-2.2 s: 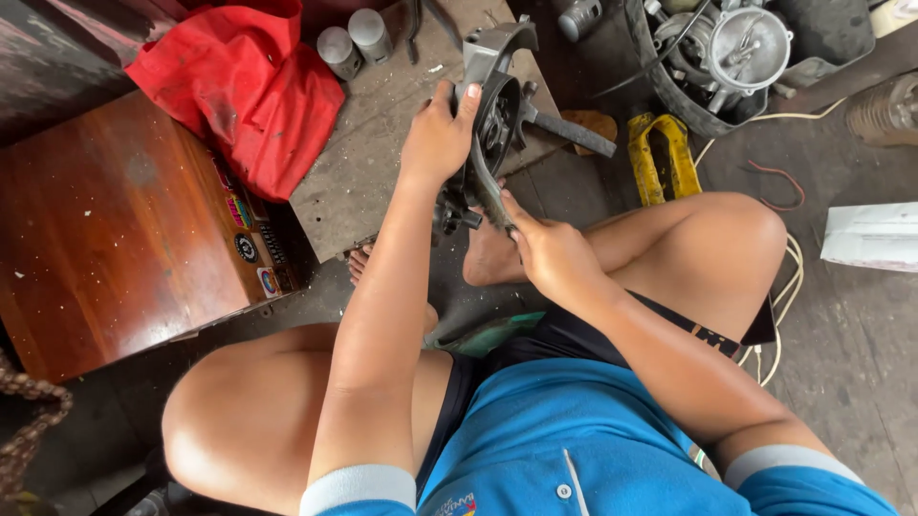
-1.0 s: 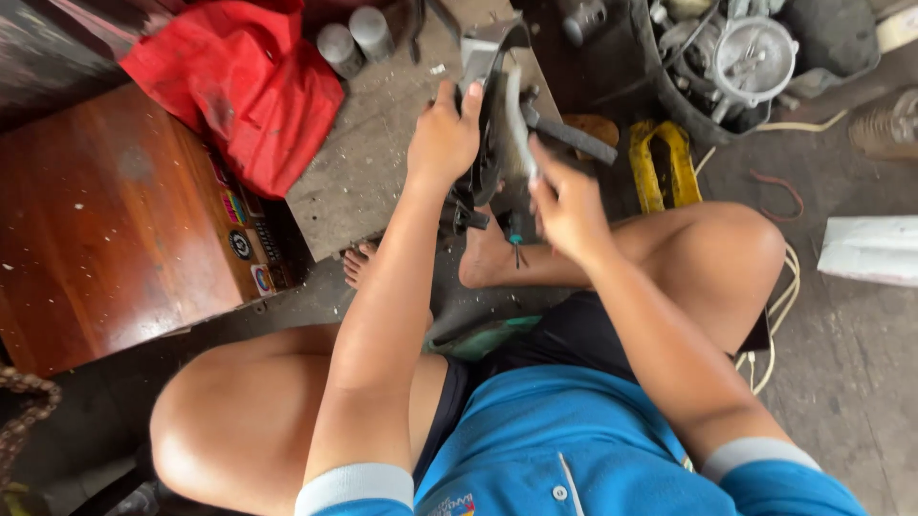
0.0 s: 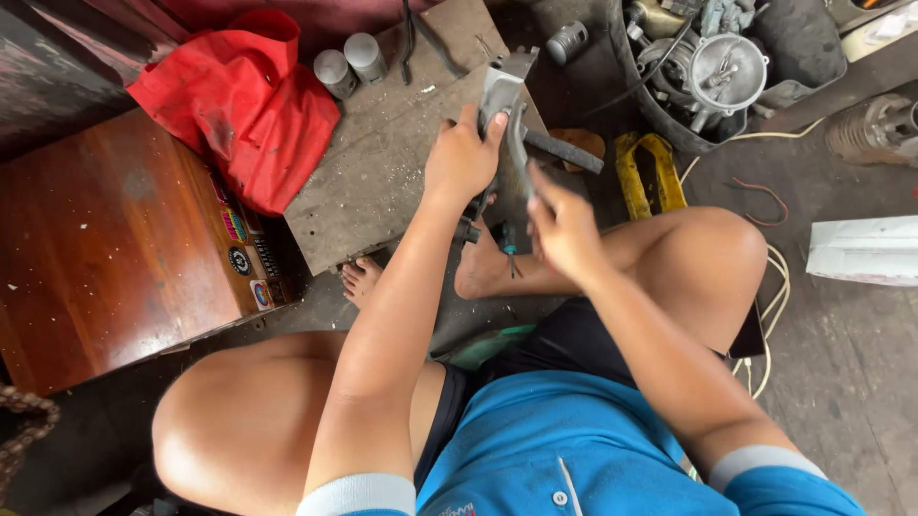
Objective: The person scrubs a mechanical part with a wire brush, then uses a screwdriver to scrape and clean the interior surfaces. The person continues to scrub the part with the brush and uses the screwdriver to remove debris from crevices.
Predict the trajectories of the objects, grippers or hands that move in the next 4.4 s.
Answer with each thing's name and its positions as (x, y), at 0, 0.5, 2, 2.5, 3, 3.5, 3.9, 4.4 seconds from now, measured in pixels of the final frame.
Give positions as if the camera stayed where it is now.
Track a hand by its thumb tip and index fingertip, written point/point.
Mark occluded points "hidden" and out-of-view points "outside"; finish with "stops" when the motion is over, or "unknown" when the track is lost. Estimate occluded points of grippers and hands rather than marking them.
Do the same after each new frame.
gray metal engine casing: (498, 126) (496, 127) (461, 145) (431, 147) (436, 148) (449, 143) (474, 127) (476, 133)
wire brush with red handle: (521, 165) (537, 128) (481, 135) (468, 209) (479, 208) (476, 163) (495, 138) (499, 113)
left hand: (501, 116)/(475, 115) (500, 109)/(472, 106) (457, 95)/(441, 95) (370, 108)/(366, 111) (383, 101)/(372, 107) (431, 89)/(413, 89) (474, 96)/(460, 101) (478, 100)/(458, 96)
right hand: (535, 202)/(528, 169) (542, 156)/(538, 125) (481, 193)/(489, 137) (516, 247)/(484, 210) (522, 242)/(500, 214) (493, 211)/(487, 164) (500, 190)/(500, 136) (508, 134)/(504, 92)

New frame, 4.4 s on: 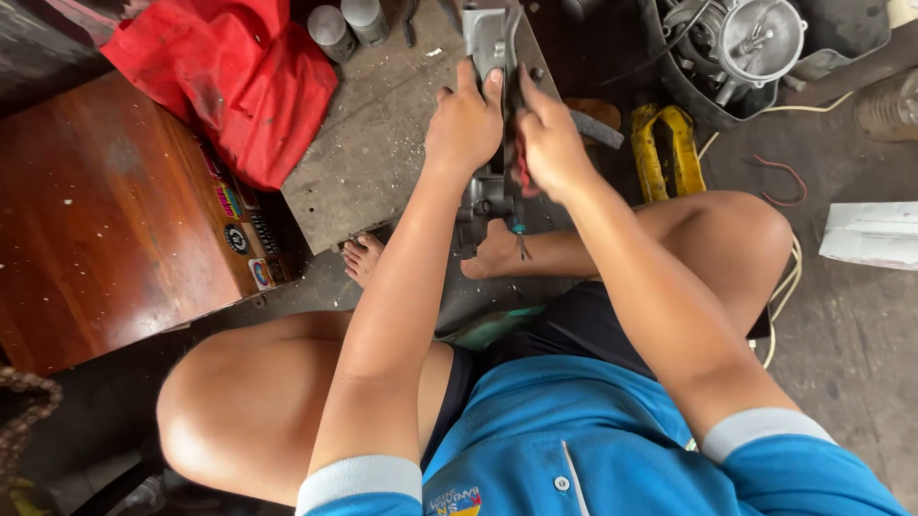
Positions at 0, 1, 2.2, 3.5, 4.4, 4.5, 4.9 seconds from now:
gray metal engine casing: (489, 107) (458, 119) (474, 110) (439, 117) (473, 107) (468, 109) (486, 99)
wire brush with red handle: (515, 86) (474, 75) (494, 88) (563, 161) (549, 137) (545, 151) (499, 160)
left hand: (493, 72)/(470, 65) (448, 73)/(437, 81) (473, 83)/(457, 98) (392, 76)/(356, 82) (438, 88)/(418, 100) (435, 86)/(414, 91) (471, 81)/(440, 91)
right hand: (524, 109)/(520, 61) (482, 114)/(483, 64) (501, 126)/(498, 70) (567, 198)/(576, 157) (544, 181)/(560, 137) (543, 197)/(555, 152) (506, 212)/(508, 165)

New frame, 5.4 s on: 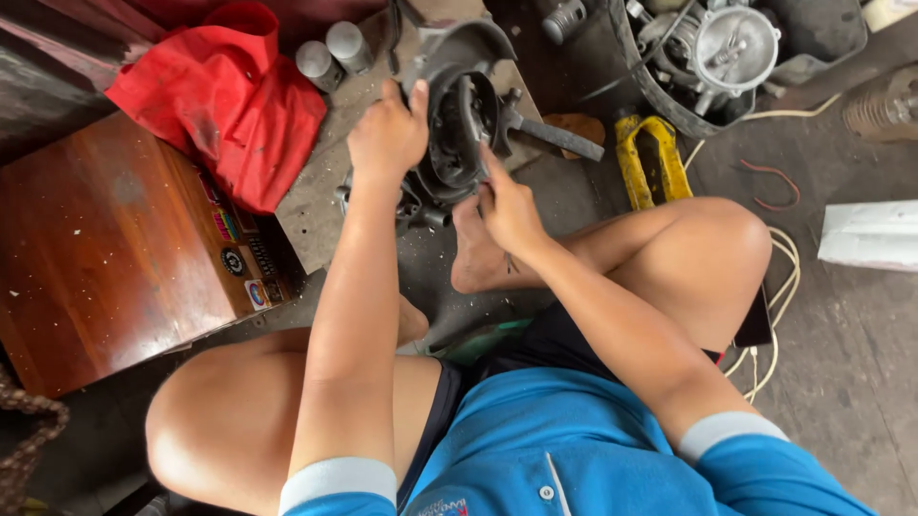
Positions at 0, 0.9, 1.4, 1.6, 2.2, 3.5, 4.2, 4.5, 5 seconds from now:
wire brush with red handle: (473, 140) (486, 161) (488, 138) (496, 155) (491, 184) (484, 164) (515, 174) (478, 186) (491, 129)
left hand: (421, 84)/(398, 102) (412, 107)/(369, 100) (435, 122)/(389, 107) (441, 117)/(396, 98) (424, 126)/(387, 110) (413, 133)/(386, 120) (434, 141)/(412, 111) (396, 124)/(361, 91) (409, 107)/(402, 92)
right hand: (485, 188)/(482, 141) (491, 203)/(491, 159) (502, 182)/(497, 139) (508, 198)/(504, 158) (507, 217)/(500, 181) (487, 199)/(491, 155) (533, 207)/(526, 166) (506, 225)/(491, 182) (498, 186)/(504, 137)

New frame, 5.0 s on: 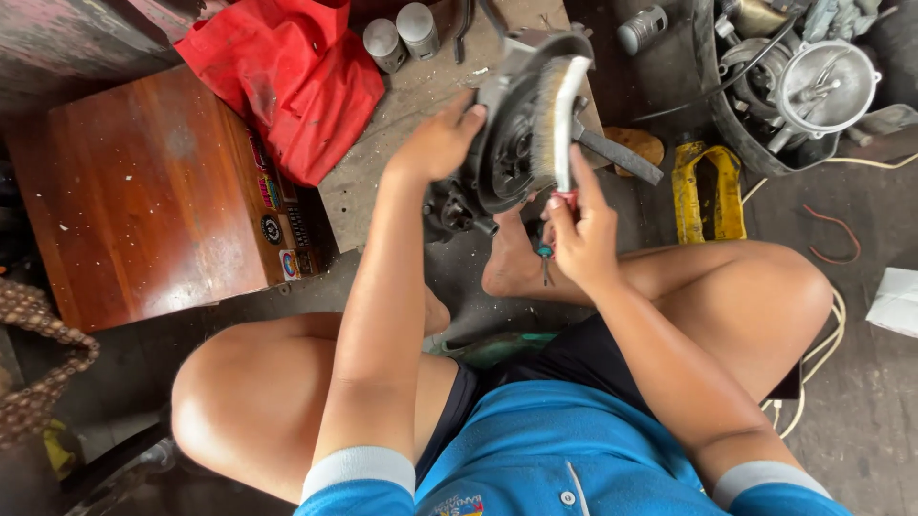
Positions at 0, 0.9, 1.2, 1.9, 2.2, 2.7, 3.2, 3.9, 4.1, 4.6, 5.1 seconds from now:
gray metal engine casing: (505, 132) (546, 121) (498, 89) (471, 132) (450, 123) (447, 126) (460, 146) (465, 140) (455, 139) (450, 124) (433, 114)
wire brush with red handle: (561, 140) (670, 129) (631, 174) (539, 161) (492, 132) (428, 139) (453, 113) (456, 106) (446, 108) (427, 118) (444, 150)
left hand: (481, 106)/(472, 87) (536, 174)/(516, 126) (493, 153)/(467, 106) (455, 149)/(458, 149) (444, 148)/(428, 119) (437, 224)/(413, 158) (461, 226)/(434, 175) (450, 219)/(441, 165) (443, 217)/(440, 169) (449, 207)/(413, 161) (436, 198)/(398, 160)
right hand: (557, 200)/(574, 151) (648, 183)/(685, 137) (619, 231)/(644, 182) (558, 225)/(554, 172) (517, 192)/(503, 142) (460, 191)/(440, 144) (473, 172)/(473, 117) (481, 180)/(474, 125) (486, 171)/(458, 122) (460, 184)/(438, 127) (470, 218)/(458, 171)

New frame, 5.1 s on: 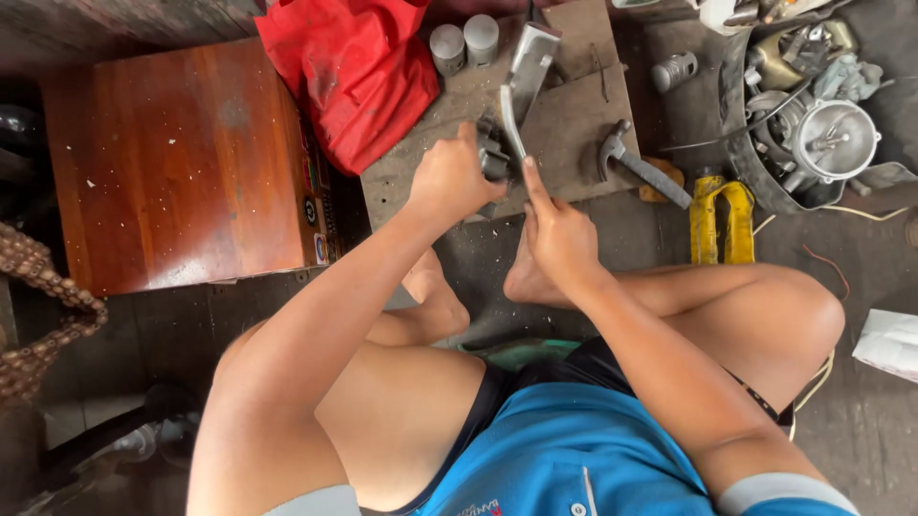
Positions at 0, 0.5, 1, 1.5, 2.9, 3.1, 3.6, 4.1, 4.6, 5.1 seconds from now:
gray metal engine casing: (512, 107) (522, 110) (521, 109) (510, 109) (506, 110) (516, 106) (515, 101) (532, 127) (523, 123) (531, 129)
wire brush with red handle: (515, 143) (510, 83) (513, 123) (547, 76) (511, 84) (509, 113) (502, 74) (547, 142) (534, 142) (537, 149)
left hand: (502, 188)/(468, 149) (503, 201)/(477, 152) (506, 190)/(468, 144) (503, 193)/(469, 149) (503, 192)/(468, 144) (504, 198)/(471, 152) (501, 192)/(468, 144) (491, 200)/(480, 141) stops
right hand: (529, 211)/(528, 164) (523, 152)/(530, 101) (532, 197)/(526, 145) (554, 144)/(557, 84) (524, 157)/(528, 99) (525, 186)/(520, 133) (517, 152)/(511, 93) (571, 210)/(558, 160) (566, 202)/(547, 156) (568, 209)/(554, 165)

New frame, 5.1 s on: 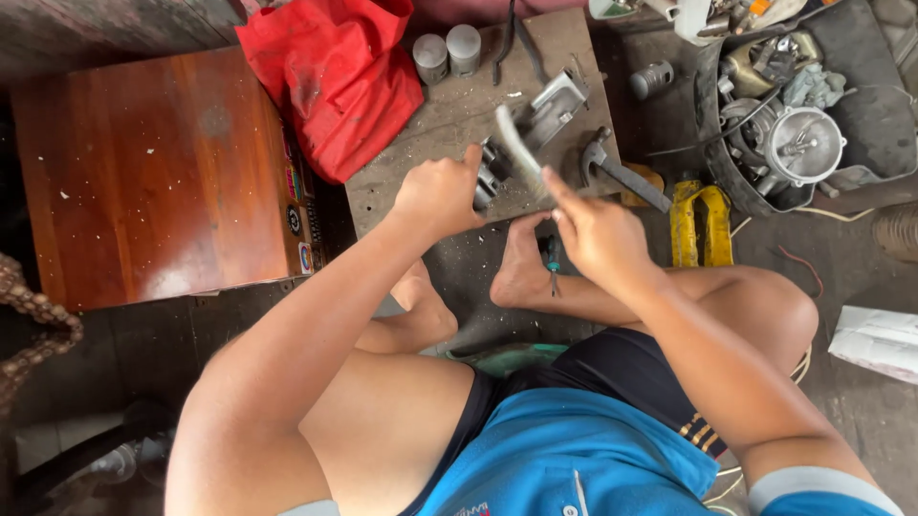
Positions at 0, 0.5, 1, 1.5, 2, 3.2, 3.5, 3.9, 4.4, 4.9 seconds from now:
gray metal engine casing: (519, 140) (510, 139) (513, 146) (511, 169) (503, 180) (500, 181) (510, 179) (517, 168) (511, 170) (508, 171)
wire brush with red handle: (525, 161) (658, 113) (632, 165) (604, 128) (598, 144) (553, 120) (562, 127) (516, 171) (526, 152) (534, 153)
left hand: (480, 217)/(470, 161) (459, 206)/(460, 147) (470, 223)/(453, 171) (457, 232)/(459, 172) (469, 231)/(460, 185) (473, 236)/(461, 188) (484, 216)/(475, 190) (488, 200)/(484, 188) (496, 237)/(469, 193) (494, 230)/(465, 192)
right hand: (556, 219)/(542, 175) (656, 170)/(671, 131) (628, 221)/(641, 186) (615, 189)/(618, 146) (615, 198)/(612, 157) (569, 184)/(560, 138) (574, 192)/(568, 148) (546, 229)/(535, 191) (549, 216)/(537, 176) (551, 216)/(542, 172)

